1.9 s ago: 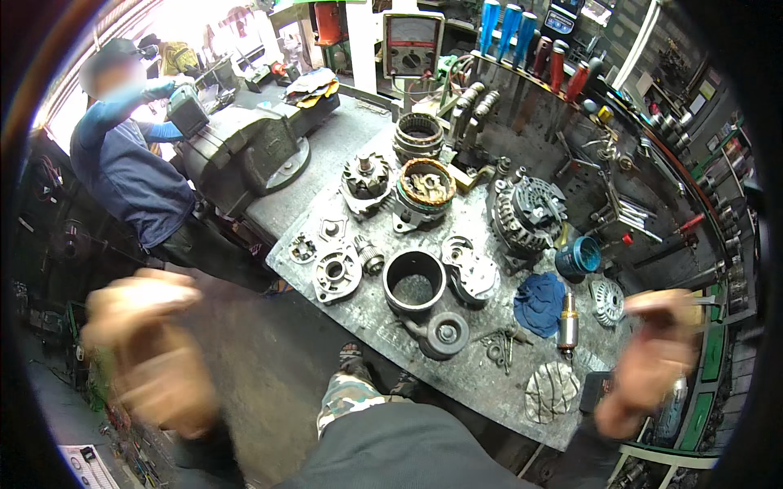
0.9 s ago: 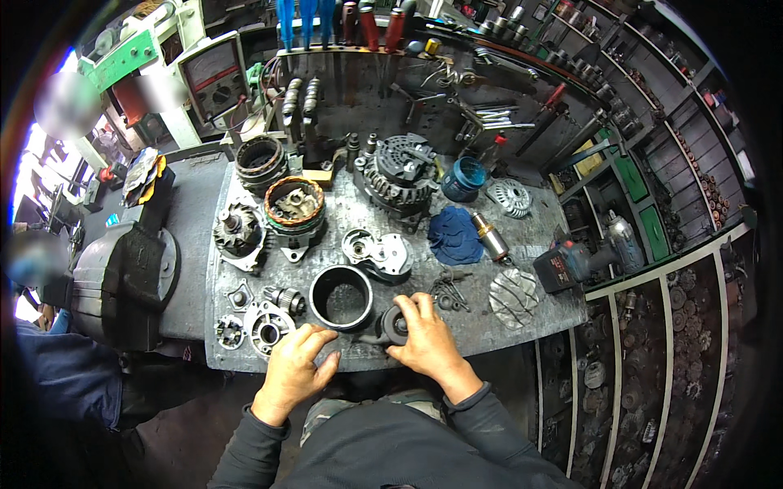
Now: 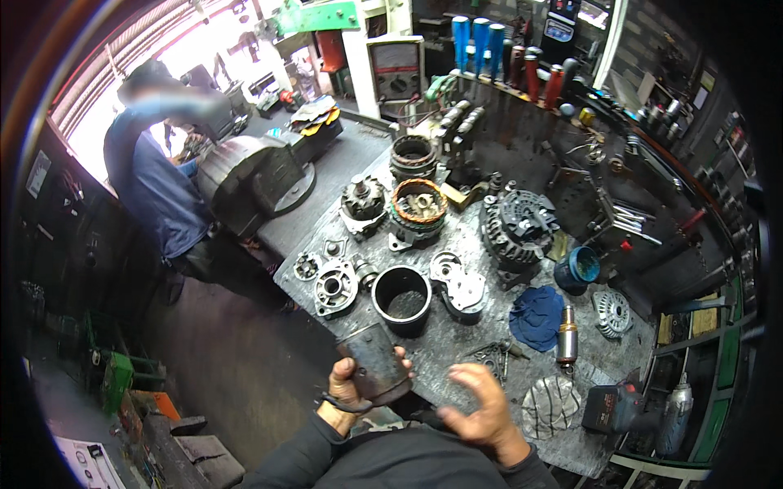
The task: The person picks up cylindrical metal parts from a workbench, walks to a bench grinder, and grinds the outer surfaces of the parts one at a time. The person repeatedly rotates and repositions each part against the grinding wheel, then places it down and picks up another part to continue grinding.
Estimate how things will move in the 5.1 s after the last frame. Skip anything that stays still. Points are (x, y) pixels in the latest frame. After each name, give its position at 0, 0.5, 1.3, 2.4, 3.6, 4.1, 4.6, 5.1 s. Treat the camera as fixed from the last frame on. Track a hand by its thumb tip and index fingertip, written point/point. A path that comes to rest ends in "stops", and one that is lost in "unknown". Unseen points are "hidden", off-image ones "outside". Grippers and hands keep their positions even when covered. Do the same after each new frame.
dark cylindrical starter motor body with cable: (374, 364) (275, 337) (250, 298) (267, 308) (268, 334) (267, 350) (245, 329) (252, 318)
round aluminium end plate: (335, 287) (335, 287) hidden (331, 289) (303, 314) (297, 324) (275, 301) (287, 298)
small star-shaped metal cover: (334, 248) (334, 248) (314, 277) (294, 315) (303, 346) (308, 359) (277, 338) (279, 333)
left hand: (343, 360)/(390, 340) (251, 336)/(286, 318) (220, 295)/(272, 278) (238, 294)/(288, 295) (238, 319)/(292, 319) (234, 341)/(291, 330) (217, 324)/(267, 314) (224, 305)/(276, 308)
right hand: (441, 410)/(453, 377) (367, 314)/(371, 296) (311, 284)/(322, 271) (344, 321)/(327, 274) (314, 345)/(304, 300) (324, 358)/(298, 305) (347, 278)/(351, 249) (458, 311)/(485, 273)

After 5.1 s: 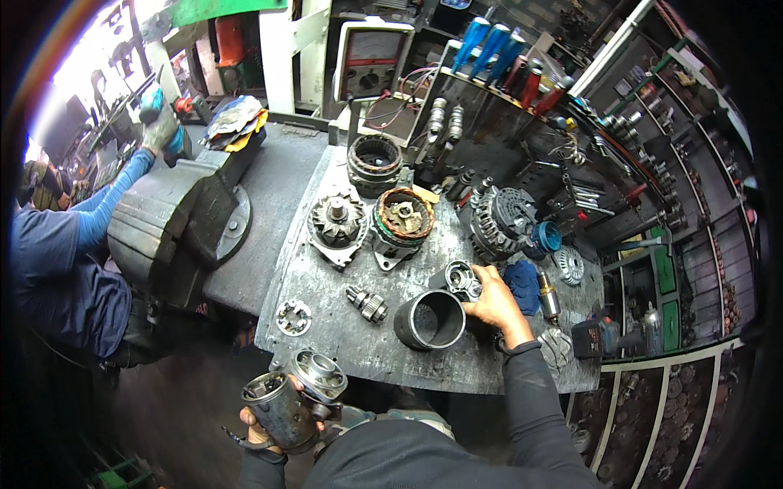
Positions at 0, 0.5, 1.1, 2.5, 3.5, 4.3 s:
dark cylindrical starter motor body with cable: (281, 412) (393, 446) (549, 462) (612, 342) (599, 173) (556, 103)
round aluminium end plate: (318, 374) (441, 413) (567, 453) (615, 320) (598, 166) (557, 99)
small star-shaped metal cover: (322, 412) (433, 450) (555, 475) hidden hidden hidden
aluminium starter nose housing: (464, 282) (563, 373) (542, 477) (582, 327) hidden hidden
left hand: (245, 417)/(298, 385) (356, 446)/(413, 420) (557, 454)/(554, 438) (614, 335)/(604, 326) (601, 167)/(590, 168) (554, 97)/(549, 100)
right hand: (461, 308)/(473, 266) (573, 392)/(557, 359) (549, 487)/(541, 475) (584, 330)/(585, 325) (585, 248)/(590, 239) (568, 166)/(569, 166)

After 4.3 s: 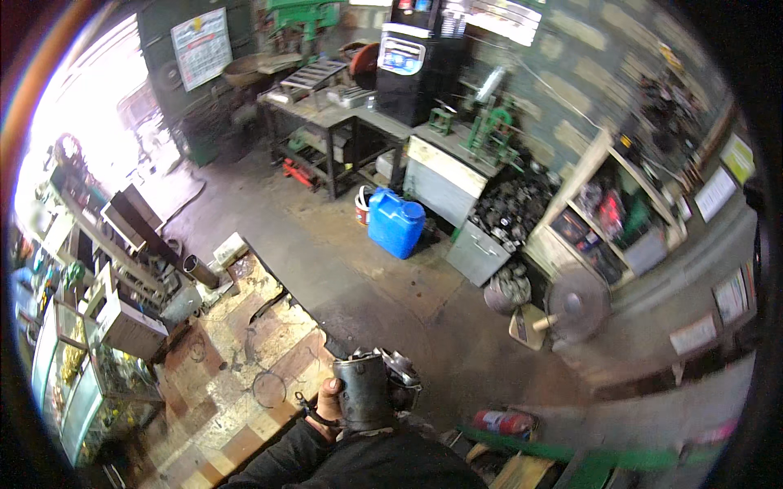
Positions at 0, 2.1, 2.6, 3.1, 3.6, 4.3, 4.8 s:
dark cylindrical starter motor body with cable: (365, 392) (163, 132) (138, 132) (118, 133) (109, 137) (108, 134) (132, 119)
round aluminium end plate: (401, 374) (162, 107) (135, 114) (118, 118) (111, 124) (113, 121) (137, 107)
aluminium starter nose housing: hidden hidden (191, 133) (191, 147) (165, 143) (145, 131) (172, 115)
left hand: (332, 381)/(370, 366) (151, 135)/(158, 137) (127, 135)/(134, 137) (112, 133)/(119, 136) (103, 137)/(109, 140) (104, 132)/(110, 133) (129, 117)/(136, 117)
right hand: (453, 467)/(474, 460) (260, 155)/(268, 152) (193, 133)/(197, 129) (190, 148)/(198, 146) (164, 143)/(171, 141) (142, 132)/(150, 131) (169, 117)/(176, 114)

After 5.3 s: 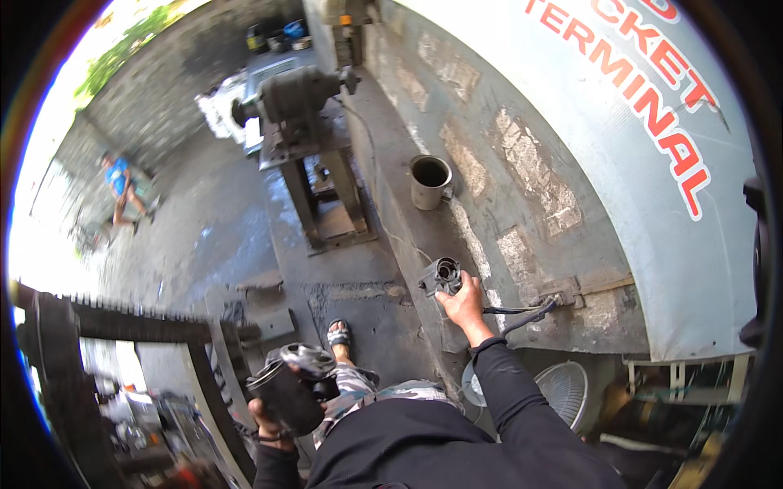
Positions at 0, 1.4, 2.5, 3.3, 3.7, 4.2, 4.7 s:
dark cylindrical starter motor body with cable: (286, 397) (428, 246) (415, 260) (278, 242) (237, 204) (242, 183) (229, 174)
round aluminium end plate: (307, 359) hidden (447, 241) (444, 231) stops
aluminium starter nose housing: (442, 278) (467, 268) (467, 268) (467, 268) hidden hidden hidden
left hand: (254, 400)/(293, 367) (430, 231)/(438, 249) (412, 244)/(422, 256) (266, 224)/(286, 233) (224, 194)/(248, 198) (238, 179)/(255, 185) (225, 167)/(230, 168)
right hand: (437, 295)/(461, 272) (443, 254)/(435, 250) (442, 259)/(452, 245) (315, 180)/(316, 163) (302, 156)/(308, 141) (246, 176)/(252, 166) (245, 158)/(244, 165)

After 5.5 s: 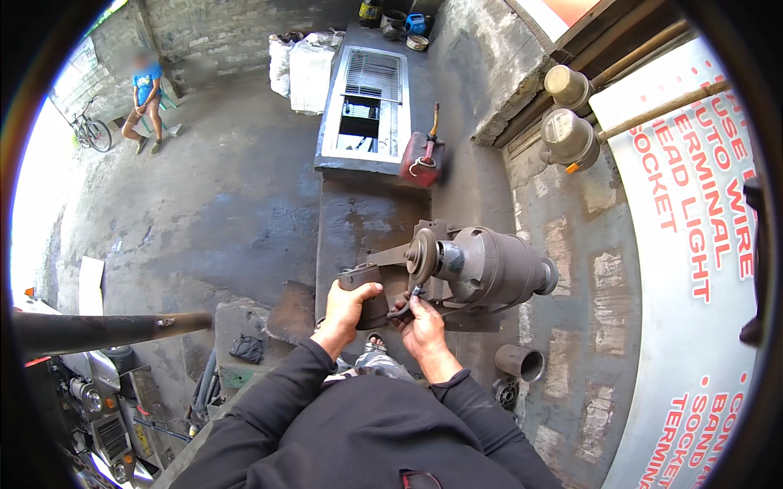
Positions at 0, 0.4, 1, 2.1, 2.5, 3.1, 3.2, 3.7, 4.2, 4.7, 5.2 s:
dark cylindrical starter motor body with cable: (365, 297) (364, 295) (366, 296) (365, 305) (365, 299) (369, 314) (373, 323) (392, 337) stops
left hand: (377, 287)/(364, 279) (376, 283)/(369, 278) (378, 284)/(367, 281) (376, 294)/(364, 285) (375, 289)/(364, 282) (374, 297)/(378, 304) (377, 303)/(389, 312) (393, 311)/(406, 330) (393, 306)/(405, 325) stops
right hand: (415, 296)/(406, 295) (413, 292)/(404, 291) (412, 292)/(402, 301) (415, 307)/(407, 303) (415, 297)/(404, 301) (413, 308)/(402, 305) (414, 312)/(401, 311) (411, 303)/(418, 310) (410, 296)/(420, 302) stops

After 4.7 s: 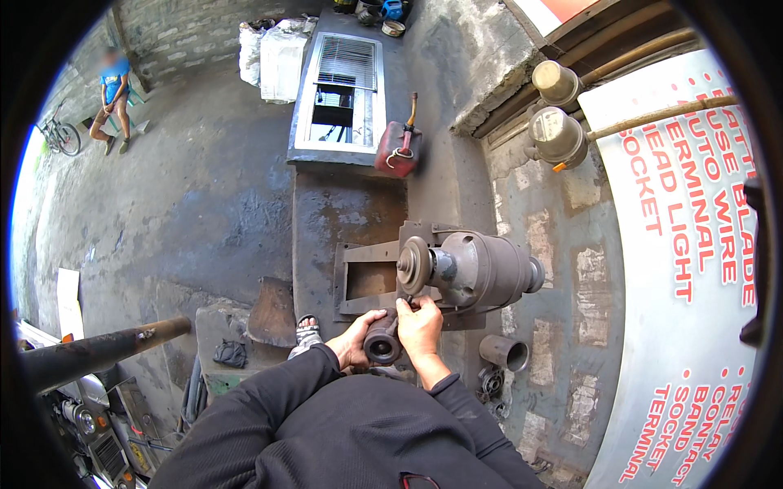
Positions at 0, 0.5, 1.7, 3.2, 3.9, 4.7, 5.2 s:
dark cylindrical starter motor body with cable: (385, 339) (383, 340) (385, 311) (392, 306) (392, 308) (390, 307) (400, 307)
left hand: (383, 310)/(395, 328) (381, 311)/(393, 327) (380, 288)/(394, 300) (379, 280)/(397, 290) (379, 286)/(396, 294) (375, 285)/(392, 293) (390, 277)/(406, 294)
right hand: (400, 301)/(410, 307) (398, 300)/(409, 307) (378, 333)/(385, 308) (385, 324)/(387, 317) (384, 332)/(388, 324) (380, 330)/(389, 312) (394, 309)/(390, 311)

